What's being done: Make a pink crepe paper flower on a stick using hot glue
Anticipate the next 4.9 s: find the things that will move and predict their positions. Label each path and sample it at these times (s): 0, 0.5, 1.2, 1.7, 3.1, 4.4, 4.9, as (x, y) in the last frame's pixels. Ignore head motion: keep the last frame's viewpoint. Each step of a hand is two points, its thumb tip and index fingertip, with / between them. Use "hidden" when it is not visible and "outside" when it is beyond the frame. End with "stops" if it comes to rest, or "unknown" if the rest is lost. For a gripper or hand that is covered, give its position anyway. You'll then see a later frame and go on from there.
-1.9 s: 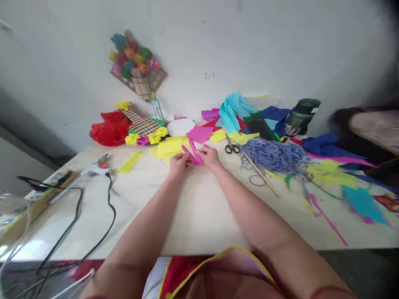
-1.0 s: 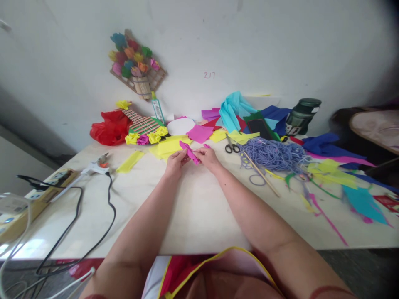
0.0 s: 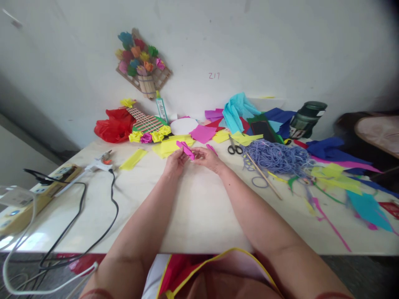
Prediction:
pink crepe paper bundle: (186, 150) (186, 150) (189, 150) (190, 151) (192, 151) (195, 154) (195, 154)
left hand: (183, 148)/(184, 148) (183, 148)/(184, 148) (185, 148)/(186, 149) (188, 150)/(189, 151) (190, 151)/(190, 152) (193, 152)/(193, 155) (193, 151)/(193, 155)
right hand: (192, 162)/(189, 150) (194, 156)/(191, 150) (195, 154)/(194, 155) (196, 154)/(195, 157) (198, 152)/(198, 156) (196, 150)/(198, 157) (199, 151)/(198, 147)

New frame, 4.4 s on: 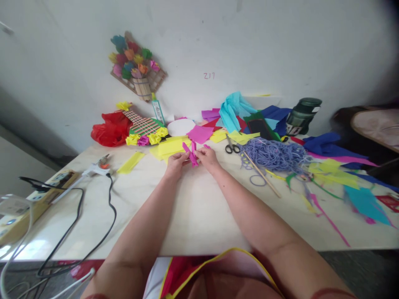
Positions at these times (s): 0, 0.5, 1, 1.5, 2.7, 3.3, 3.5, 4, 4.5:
right hand: (193, 151)/(196, 157) (196, 151)/(195, 148) (198, 152)/(194, 147) (196, 153)/(191, 148) (191, 159)/(189, 143) (199, 150)/(195, 144) (198, 146)/(193, 144) (190, 159)/(188, 145) (190, 159)/(185, 148)

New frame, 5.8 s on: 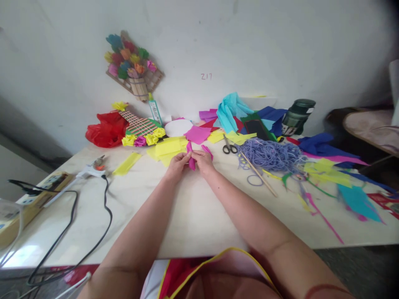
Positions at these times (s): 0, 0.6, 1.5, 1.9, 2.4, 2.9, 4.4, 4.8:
folded pink crepe paper strip: (207, 151) (207, 151) (207, 150) (201, 152) (191, 156) (193, 161) (193, 155) hidden
left hand: (192, 154)/(191, 158) (190, 154)/(190, 157) (192, 154)/(191, 158) (188, 152)/(189, 156) (184, 151)/(185, 154) (184, 151)/(185, 153) (187, 151)/(187, 155) (187, 152)/(187, 155)
right hand: (189, 152)/(188, 154) (203, 147)/(201, 148) (212, 153)/(211, 152) (207, 153)/(203, 146) (192, 157)/(190, 151) (190, 157)/(189, 155) (194, 152)/(192, 152) (194, 152)/(192, 153)

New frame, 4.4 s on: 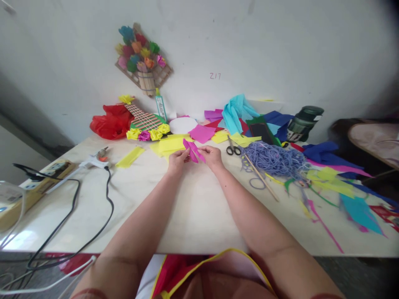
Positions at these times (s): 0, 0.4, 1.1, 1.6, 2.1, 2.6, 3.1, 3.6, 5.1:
pink crepe paper bundle: (192, 151) (192, 151) (191, 150) (189, 149) (188, 146) (191, 151) (190, 152) (189, 152) (202, 146)
left hand: (191, 149)/(190, 153) (192, 149)/(191, 153) (193, 151)/(193, 154) (194, 151)/(192, 154) (191, 149)/(191, 153) (189, 149)/(190, 154) (189, 149)/(189, 154) (190, 150)/(189, 154) (202, 142)/(204, 147)
right hand: (198, 150)/(196, 150) (198, 151)/(196, 151) (197, 150)/(194, 153) (194, 151)/(194, 156) (192, 152)/(192, 157) (200, 146)/(197, 150) (197, 147)/(190, 142) (193, 149)/(186, 144) (202, 143)/(201, 151)

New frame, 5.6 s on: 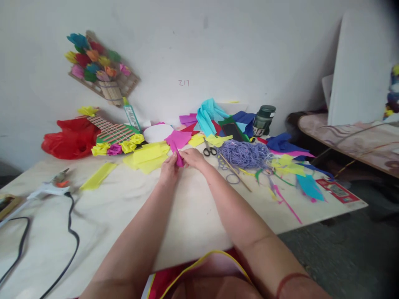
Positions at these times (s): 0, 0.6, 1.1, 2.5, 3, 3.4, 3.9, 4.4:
pink crepe paper bundle: (178, 155) (186, 157) (180, 154) (172, 154) (172, 154) (175, 156) (178, 158) (178, 158)
strand of lavender yarn: (231, 175) (231, 175) (207, 165) (192, 163) (203, 161) (202, 163) stops
left hand: (178, 152)/(180, 155) (189, 156)/(189, 158) (181, 154)/(183, 155) (171, 153)/(174, 152) (171, 153)/(173, 150) (175, 154)/(179, 153) (178, 156)/(184, 154) (178, 155)/(182, 156)
right hand: (179, 152)/(182, 161) (221, 163)/(217, 165) (195, 143)/(195, 142) (184, 150)/(187, 154) (198, 142)/(200, 145) (186, 147)/(189, 151) stops

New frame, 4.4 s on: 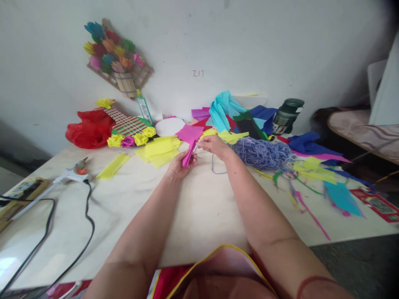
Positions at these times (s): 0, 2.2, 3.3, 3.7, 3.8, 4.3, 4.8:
pink crepe paper bundle: (189, 154) (205, 161) (194, 155) stops
left hand: (189, 150)/(193, 152) (205, 161)/(206, 164) (195, 151)/(197, 154) (191, 152)/(194, 152) stops
right hand: (196, 143)/(200, 147) (203, 152)/(204, 154) (194, 145)/(198, 150) (195, 146)/(200, 150) (197, 147)/(198, 150) (193, 149)/(196, 152) (192, 148)/(198, 154)

